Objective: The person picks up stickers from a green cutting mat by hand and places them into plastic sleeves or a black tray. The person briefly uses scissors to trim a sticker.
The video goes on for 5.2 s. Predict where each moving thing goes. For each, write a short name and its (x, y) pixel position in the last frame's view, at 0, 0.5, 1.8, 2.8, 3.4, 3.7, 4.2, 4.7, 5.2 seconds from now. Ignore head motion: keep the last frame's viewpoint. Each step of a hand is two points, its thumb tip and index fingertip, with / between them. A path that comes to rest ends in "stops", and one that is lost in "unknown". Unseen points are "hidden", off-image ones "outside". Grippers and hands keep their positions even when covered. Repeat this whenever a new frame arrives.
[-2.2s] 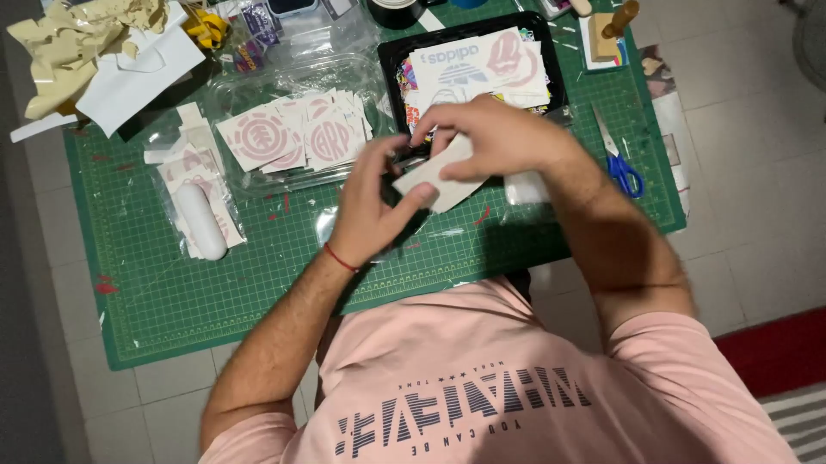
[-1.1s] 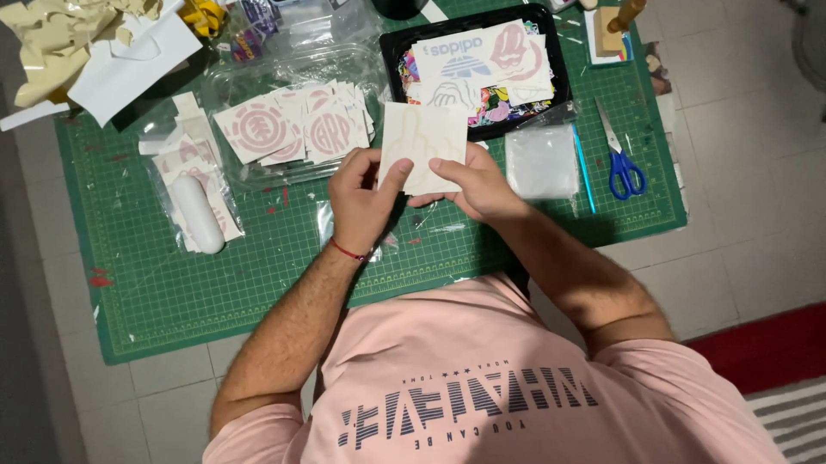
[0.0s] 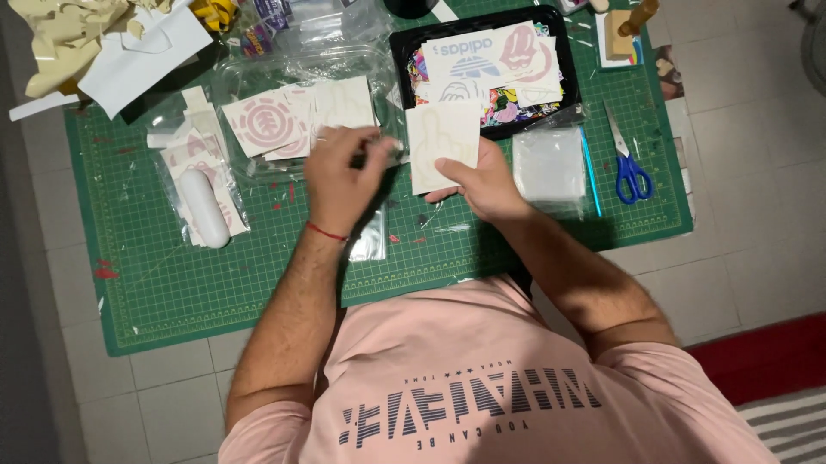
pale yellow hand-outline sticker: (443, 146) (346, 113) stops
pale yellow hand-outline sticker: hidden (451, 140) (439, 214) (436, 219) (436, 219) hidden hidden hidden hidden
cartoon glove sticker with long fingers: (457, 93) (457, 93) (457, 93) (457, 99) (476, 175) (455, 215) (453, 209) (439, 216) (437, 226)
cartoon shaka glove sticker: hidden hidden hidden hidden hidden hidden hidden (506, 176) (469, 188)
left hand: (393, 145)/(383, 137) (347, 128)/(310, 100) (422, 203)/(426, 177) (425, 185)/(424, 186) (417, 175)/(416, 174) (439, 202)/(433, 184) (441, 203)/(436, 176) (434, 213)/(446, 189) (429, 183)/(439, 164)
right hand: (437, 163)/(435, 146) (445, 153)/(434, 141) (474, 207)/(471, 182) (472, 119)/(461, 70) (460, 199)/(438, 167) (433, 228)/(431, 206) (466, 213)/(461, 204) (495, 182)/(490, 175) (462, 194)/(468, 173)

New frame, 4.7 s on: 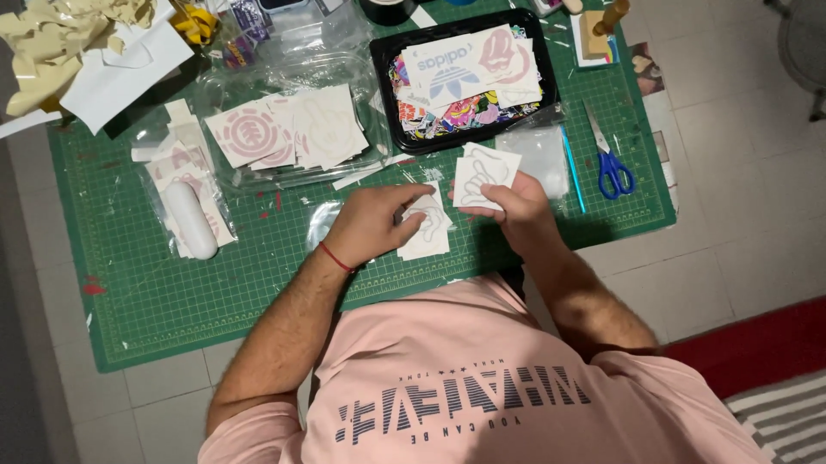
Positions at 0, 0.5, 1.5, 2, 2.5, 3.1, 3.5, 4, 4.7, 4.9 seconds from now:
cartoon shaka glove sticker: (487, 177) (453, 190) (340, 127) (340, 127) hidden hidden hidden hidden hidden hidden
cartoon glove outline sticker: hidden hidden (466, 185) (449, 208) (332, 127) (331, 134) stops
small sticker stack with cartoon glove on top: hidden hidden (431, 205) (425, 213) (419, 221) stops
clear plastic sleeve: (338, 232) (338, 232) (338, 232) (338, 232) (338, 232) (338, 232) (342, 232) (325, 235) (327, 232) (393, 226)
left hand: (419, 216)/(430, 192) (412, 186)/(421, 167) (416, 194)/(410, 155) (440, 212)/(422, 180) (329, 128)/(319, 110) (324, 195)/(315, 189) (337, 238)/(329, 239) (427, 262)/(398, 228) (351, 233)/(346, 229) (375, 246)/(370, 249)
right hand: (477, 183)/(473, 176) (447, 196)/(453, 176) (457, 193)/(454, 181) (450, 204)/(442, 197) (443, 222)/(438, 202) (442, 228)/(438, 201) (403, 257)/(396, 239) (400, 237)/(387, 223) (403, 243)/(391, 228) (409, 234)/(405, 176)

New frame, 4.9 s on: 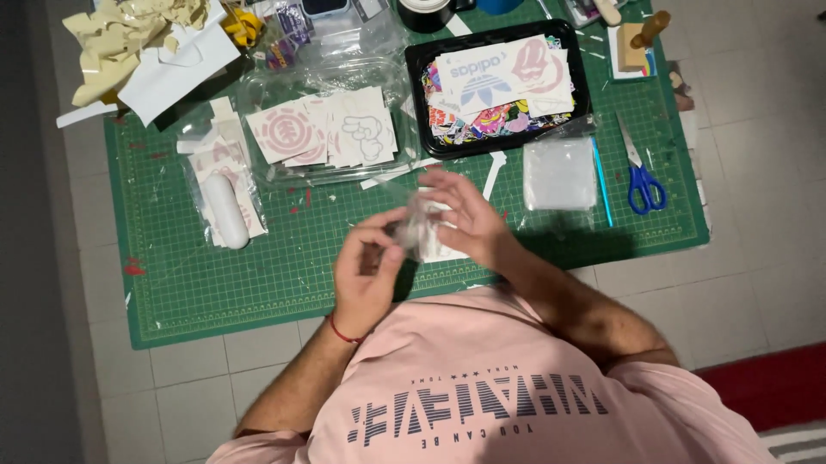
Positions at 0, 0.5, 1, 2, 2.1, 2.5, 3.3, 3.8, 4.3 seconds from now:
clear plastic sleeve: (416, 226) (426, 236) (459, 239) (426, 201) (426, 200) (425, 202) (423, 196) (426, 189) (423, 202)
left hand: (397, 244)/(393, 246) (369, 226)/(394, 227) (442, 279)/(441, 264) (367, 192)/(373, 206) (366, 190)/(373, 205) (374, 203)/(372, 190) (372, 205)/(371, 194) (366, 194)/(371, 208) (373, 206)/(372, 194)
right hand: (432, 234)/(430, 177) (460, 209)/(462, 200) (492, 190)/(487, 180) (479, 176)/(478, 185) (478, 176)/(478, 180) (480, 189)/(476, 172) (478, 188)/(478, 173) (487, 175)/(483, 175) (480, 194)/(479, 174)

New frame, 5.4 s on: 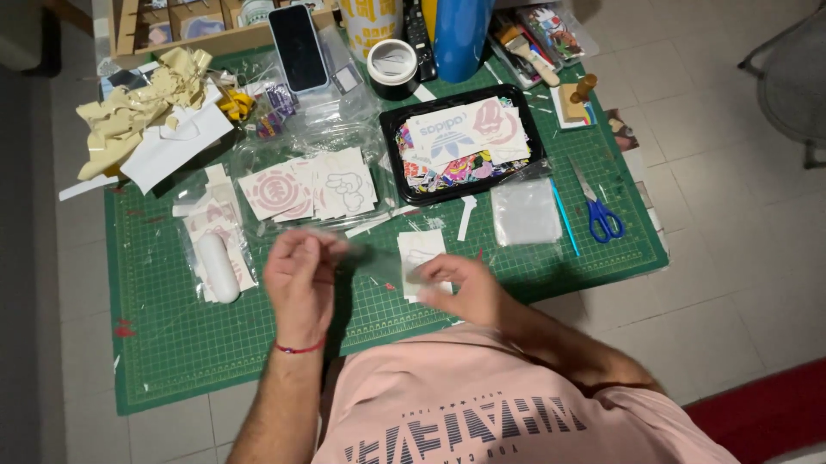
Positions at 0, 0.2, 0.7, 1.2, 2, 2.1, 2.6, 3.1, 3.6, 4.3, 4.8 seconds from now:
small sticker stack with cartoon glove on top: (423, 266) (423, 266) (423, 266) (423, 265) (444, 263) (451, 252) (445, 240) (452, 237) (447, 235) (443, 255) (444, 250)
clear plastic sleeve: (372, 262) (307, 287) (355, 285) (343, 289) (346, 284) stops
left hand: (309, 237)/(309, 234) (315, 245)/(304, 227) (394, 267)/(393, 255) (408, 297)/(403, 247) (404, 276)/(396, 239) (395, 263)/(394, 238) (394, 260)/(389, 234) (398, 260)/(387, 241) (387, 248)/(387, 240) stops
right hand: (419, 299)/(420, 276) (418, 319)/(413, 281) (423, 273)/(423, 252) (425, 282)/(422, 227) (458, 255)/(452, 238) (466, 249)/(460, 230) (456, 243)/(459, 235) (461, 238)/(464, 231) (456, 238)/(458, 227) (454, 252)/(452, 237) (462, 247)/(449, 231)

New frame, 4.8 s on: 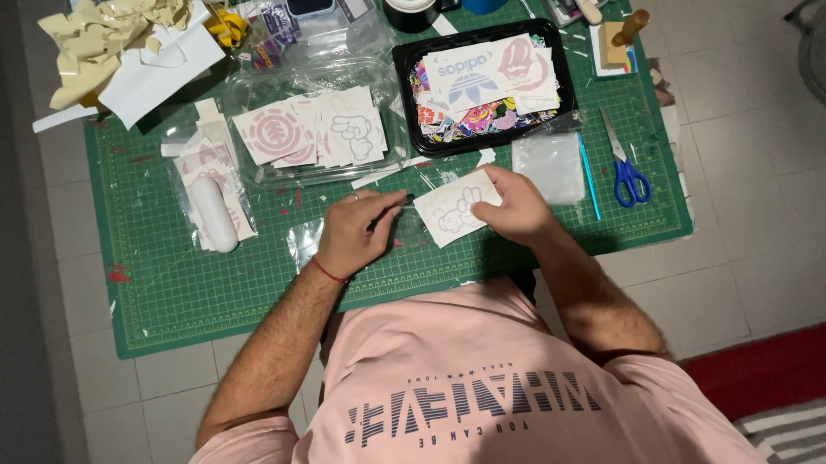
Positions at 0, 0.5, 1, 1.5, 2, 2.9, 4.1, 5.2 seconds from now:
small sticker stack with cartoon glove on top: (458, 208) (453, 186) (444, 202) (446, 203) (449, 215) (432, 232) (416, 232) (416, 232)
clear plastic sleeve: (354, 237) (355, 237) (356, 238) (360, 235) (367, 232) (375, 234) (363, 235) (363, 235)
red lips-and-tongue sticker: (520, 62) (520, 62) (520, 62) (520, 62) (520, 62) (520, 62) (520, 62) (536, 82)
left hand: (395, 206)/(406, 195) (394, 206)/(405, 191) (406, 214)/(399, 174) (413, 221)/(403, 169) (413, 212)/(407, 163) (441, 214)/(454, 171) (439, 220)/(440, 212) (437, 215)/(440, 212)
right hand: (478, 206)/(465, 187) (466, 196)/(474, 172) (452, 215)/(466, 192) (456, 214)/(471, 180) (453, 221)/(453, 195) (455, 224)/(453, 207) (522, 66)/(519, 42) (548, 106)/(543, 68)

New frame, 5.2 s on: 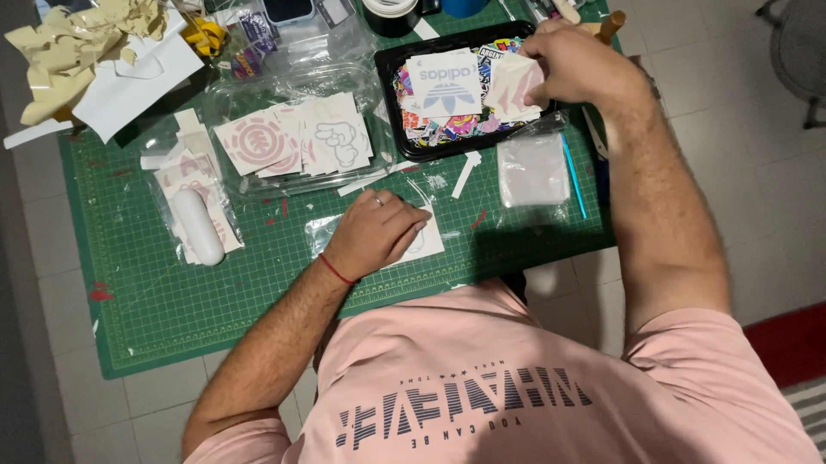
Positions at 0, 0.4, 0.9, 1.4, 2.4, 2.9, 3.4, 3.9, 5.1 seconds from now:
red lips-and-tongue sticker: (516, 85) (546, 103) (430, 176) (413, 189) (328, 142) stops
red lips-and-tongue sticker: hidden hidden hidden hidden (420, 186) (417, 239) (409, 241) stops
red lips-and-tongue sticker: hidden hidden hidden hidden hidden (444, 171) (403, 189) (263, 146) hidden
red star-in-circle sticker: hidden hidden hidden hidden hidden hidden (435, 177) (430, 182) (259, 143)
small bunch of red logo stickers: (516, 90) (546, 105) (439, 170) (435, 184) (446, 177) (455, 167) (441, 178) (436, 180) (429, 186)
left hand: (423, 221)/(426, 217) (421, 222)/(424, 220) (417, 192)/(412, 165) (408, 194)/(391, 165) (385, 163)/(380, 149) (406, 237)/(407, 223) (397, 187)/(388, 182) (256, 139)/(235, 121) (243, 134)/(233, 119)
right hand: (530, 108)/(523, 70) (585, 88)/(552, 98) (422, 190)/(412, 166) (418, 202)/(405, 178) (421, 192)/(419, 167) (443, 177)/(422, 153) (413, 194)/(409, 171) (427, 192)/(406, 168) (425, 193)/(400, 177)

